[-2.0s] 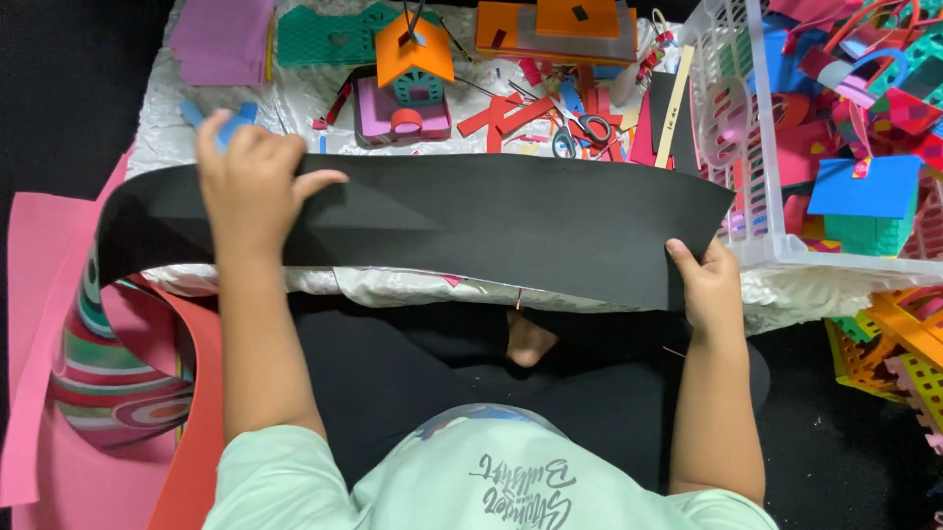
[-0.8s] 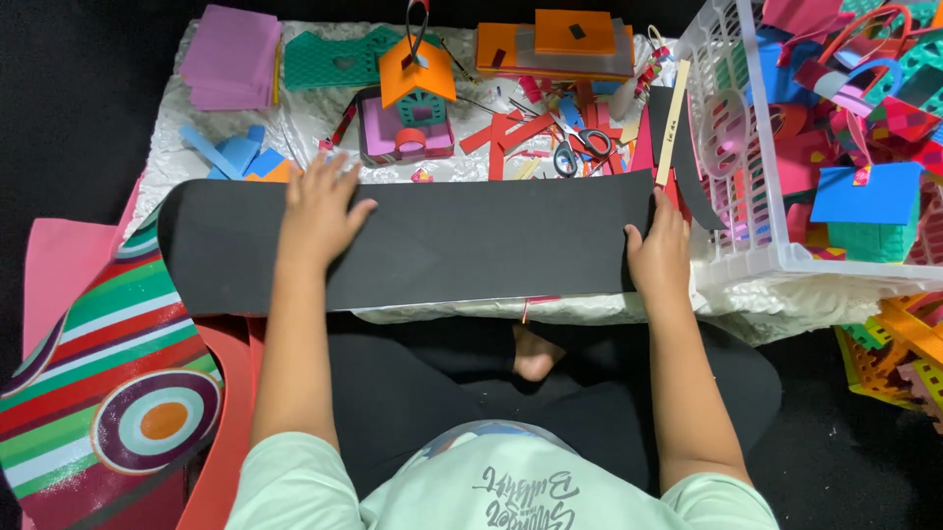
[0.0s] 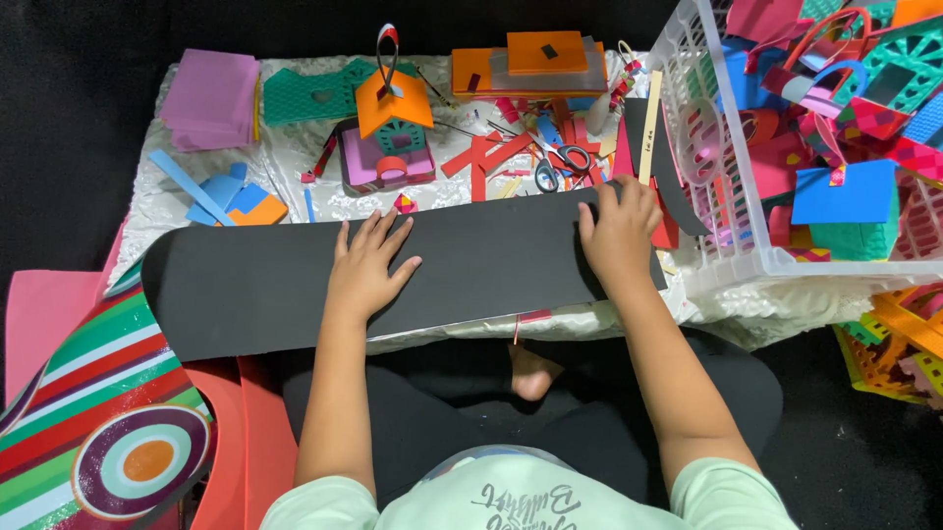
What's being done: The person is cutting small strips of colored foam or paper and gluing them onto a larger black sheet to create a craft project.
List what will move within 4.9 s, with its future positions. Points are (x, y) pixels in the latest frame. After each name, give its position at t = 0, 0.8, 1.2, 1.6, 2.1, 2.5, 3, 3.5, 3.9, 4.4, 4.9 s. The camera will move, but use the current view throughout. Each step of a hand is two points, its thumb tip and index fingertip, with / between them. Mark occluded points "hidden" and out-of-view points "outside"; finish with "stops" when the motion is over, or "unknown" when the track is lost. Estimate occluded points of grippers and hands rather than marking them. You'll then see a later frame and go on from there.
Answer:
long black sheet with striped backing: (398, 277) (392, 277) (391, 264) (391, 264) (391, 264) (391, 264) (391, 264) (382, 243) stops
black-handled scissors: (554, 159) (559, 159) (563, 155) (552, 99) (533, 120) stops
red foam strip: (479, 169) (479, 169) (479, 169) (479, 169) (479, 169) (479, 169) (484, 167) (527, 162) (515, 166) (495, 165) (481, 163)
left hand: (420, 260)/(412, 223) (419, 260)/(416, 222) (421, 260)/(417, 220) (421, 262)/(416, 217) (424, 259)/(421, 219) (424, 260)/(420, 221) (425, 258)/(423, 218) (433, 240)/(432, 208) (502, 187)/(502, 168) (495, 174)/(497, 170) (477, 162)/(483, 163)
right hand: (583, 207)/(596, 191) (566, 215)/(567, 191) (586, 193)/(584, 177) (595, 129)/(586, 117) (530, 165)/(524, 152) (505, 168)/(502, 150) (484, 182)/(485, 175) (543, 156)/(563, 123) (534, 162)/(551, 142) (510, 181)/(522, 171) (549, 168)/(566, 160)

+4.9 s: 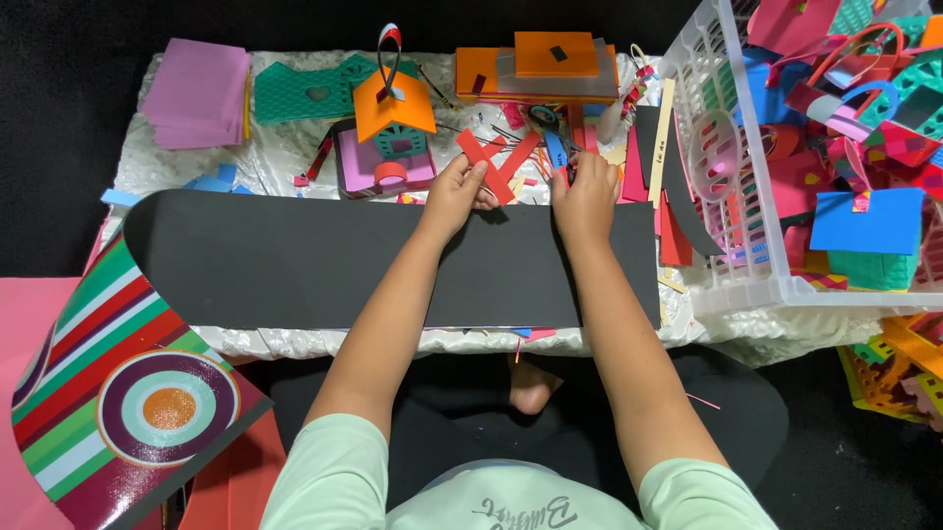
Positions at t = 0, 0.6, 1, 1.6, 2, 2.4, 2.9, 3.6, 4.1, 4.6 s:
black-handled scissors: (557, 140) (576, 158) (563, 144) (529, 180) (526, 187) (522, 191) (516, 200) (571, 156) stops
red foam strip: (485, 166) (477, 163) (477, 154) (472, 147) (466, 139) (464, 137) (468, 139) (485, 136) (497, 144) (471, 141)
red foam strip: (517, 156) (517, 156) (517, 156) (517, 156) (517, 156) (517, 156) (517, 156) (517, 156) (509, 176) (530, 151)
left hand: (480, 164)/(485, 164) (475, 163)/(478, 156) (485, 168)/(485, 162) (474, 158)/(481, 157) (479, 163)/(480, 158) (479, 161)/(480, 157) (481, 162)/(483, 161) (468, 162)/(474, 144) (473, 162)/(481, 148) (484, 167)/(488, 147)
right hand: (554, 172)/(572, 164) (594, 155)/(596, 144) (560, 164)/(556, 137) (518, 194)/(520, 174) (510, 198)/(519, 186) (507, 204)/(515, 186) (503, 214)/(515, 199) (551, 174)/(576, 161) (524, 173)/(513, 163) (543, 152)/(537, 149)

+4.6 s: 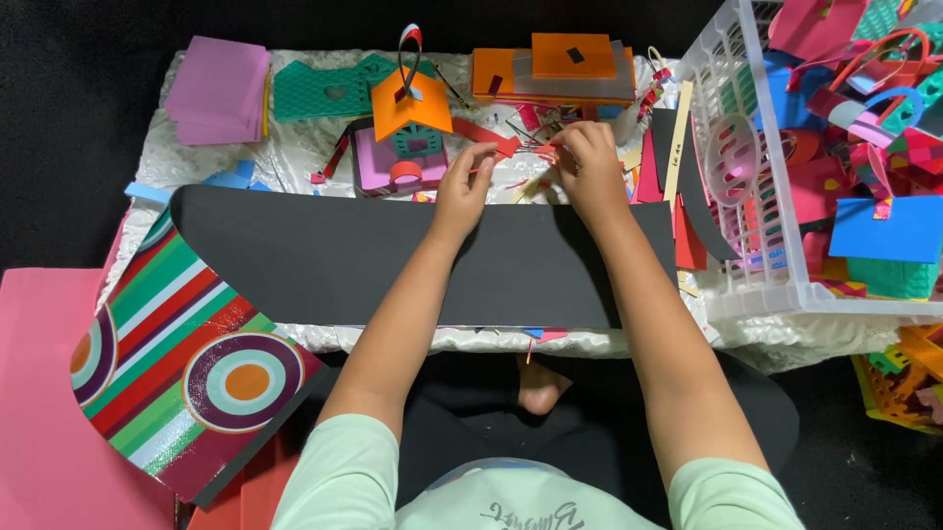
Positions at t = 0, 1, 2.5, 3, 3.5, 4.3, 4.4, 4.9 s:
long black sheet with striped backing: (413, 264) (401, 281) (343, 262) stops
red foam strip: (548, 152) (604, 196) (540, 201) (548, 201) (547, 194) (557, 190) stops
left hand: (495, 163)/(500, 143) (488, 227)/(470, 205) (523, 241)/(513, 195) (524, 214)/(526, 201) (528, 205)/(530, 187) (537, 205)/(540, 185) stops
right hand: (556, 148)/(550, 145) (617, 210)/(609, 207) (562, 218)/(558, 204) (607, 192)/(581, 186) (597, 190)/(579, 184) (579, 192)/(579, 170) stops

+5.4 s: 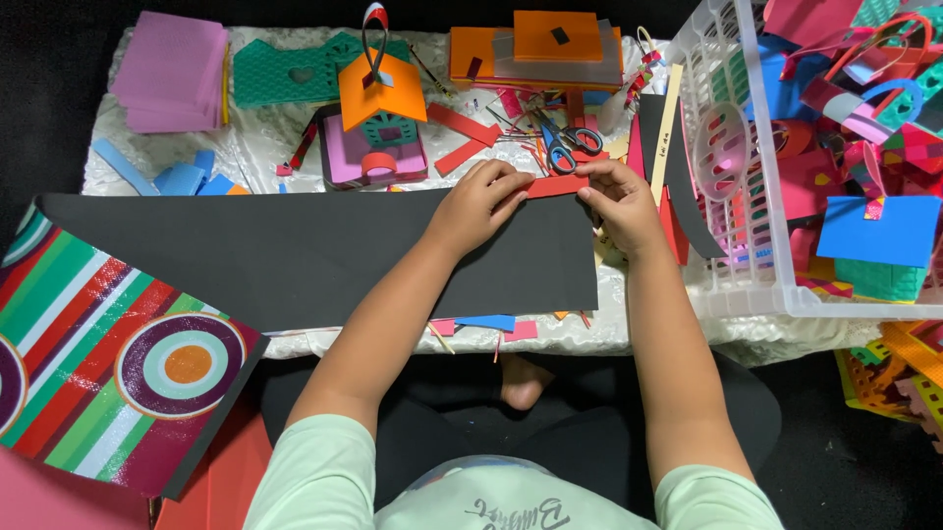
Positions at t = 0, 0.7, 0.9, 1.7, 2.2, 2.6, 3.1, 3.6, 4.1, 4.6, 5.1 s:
black-handled scissors: (566, 143) (566, 143) (566, 143) (566, 143) (566, 143) (566, 143) (566, 143) (566, 143) (562, 144) (583, 166) (607, 304)
left hand: (525, 194)/(533, 178) (511, 191)/(514, 176) (503, 191)/(507, 180) (505, 192)/(509, 181) (506, 194)/(508, 184) (508, 197)/(506, 186) (508, 199)/(507, 185) (504, 196)/(507, 187) (509, 198)/(506, 189) (501, 185)/(501, 180) (500, 182)/(500, 173)
right hand: (576, 189)/(577, 167) (579, 191)/(580, 169) (577, 194)/(579, 171) (579, 193)/(582, 172) (580, 194)/(583, 172) (580, 193)/(587, 161) (579, 193)/(584, 173) (578, 192)/(582, 171) (574, 160)/(593, 146) (586, 166)/(586, 147) (580, 319)/(597, 291)

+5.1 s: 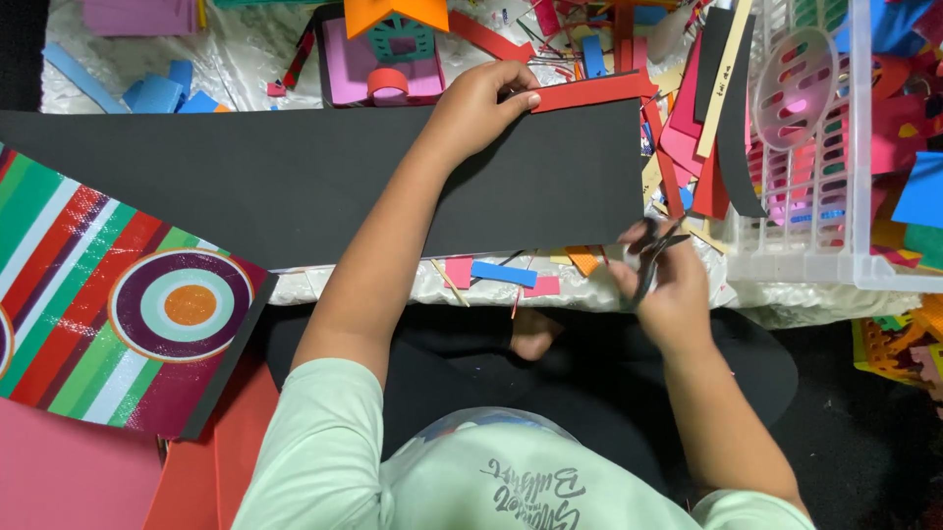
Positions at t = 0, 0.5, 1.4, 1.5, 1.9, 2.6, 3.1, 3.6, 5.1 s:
long black sheet with striped backing: (327, 185) (327, 185) (347, 190) (344, 187) (344, 187) (341, 168) (341, 168) (341, 168) (342, 157)
black-handled scissors: (651, 253) (608, 121) (608, 250) (607, 248) (607, 247) (619, 213) (660, 191) (651, 190) (648, 165)
red foam strip: (588, 93) (575, 108) (570, 238) (570, 238) (569, 236) (577, 204) (581, 202) (581, 202) (591, 176)
left hand: (529, 102)/(530, 91) (535, 113)/(527, 99) (533, 246)/(530, 224) (525, 260)/(525, 234) (528, 254)/(524, 236) (535, 224)/(536, 210) (532, 222)/(538, 215) (531, 223)/(539, 216) (539, 202)/(545, 187)
right hand: (610, 266)/(633, 236) (634, 136)/(623, 104) (610, 251)/(611, 241) (607, 248)/(612, 242) (600, 248)/(609, 241) (609, 213)/(616, 206) (639, 188)/(647, 179) (627, 192)/(642, 182) (642, 176)/(645, 154)

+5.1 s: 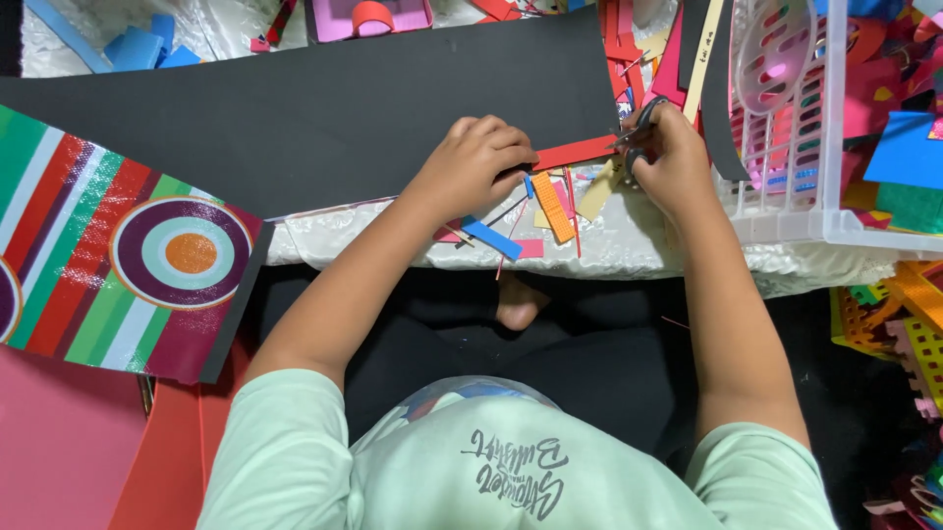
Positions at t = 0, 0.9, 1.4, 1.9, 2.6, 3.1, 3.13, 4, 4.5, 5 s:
black-handled scissors: (634, 141) (559, 229) (552, 224) (552, 223) (549, 227) (550, 225) (549, 225) (547, 221) (574, 234) (569, 169)
left hand: (524, 178)/(529, 163) (517, 184)/(532, 167) (518, 183)/(537, 165) (519, 184)/(538, 165) (510, 197)/(535, 124) (515, 199)/(526, 114) (516, 199)/(526, 114) (514, 200)/(526, 116) (511, 194)/(525, 113) (512, 189)/(526, 112)
right hand: (627, 152)/(631, 130) (568, 222)/(550, 256) (553, 222)/(543, 253) (552, 221)/(545, 252) (547, 228)/(541, 255) (547, 225)/(540, 252) (547, 224)/(541, 251) (542, 219)/(540, 251) (565, 255)/(566, 235) (590, 188)/(591, 160)

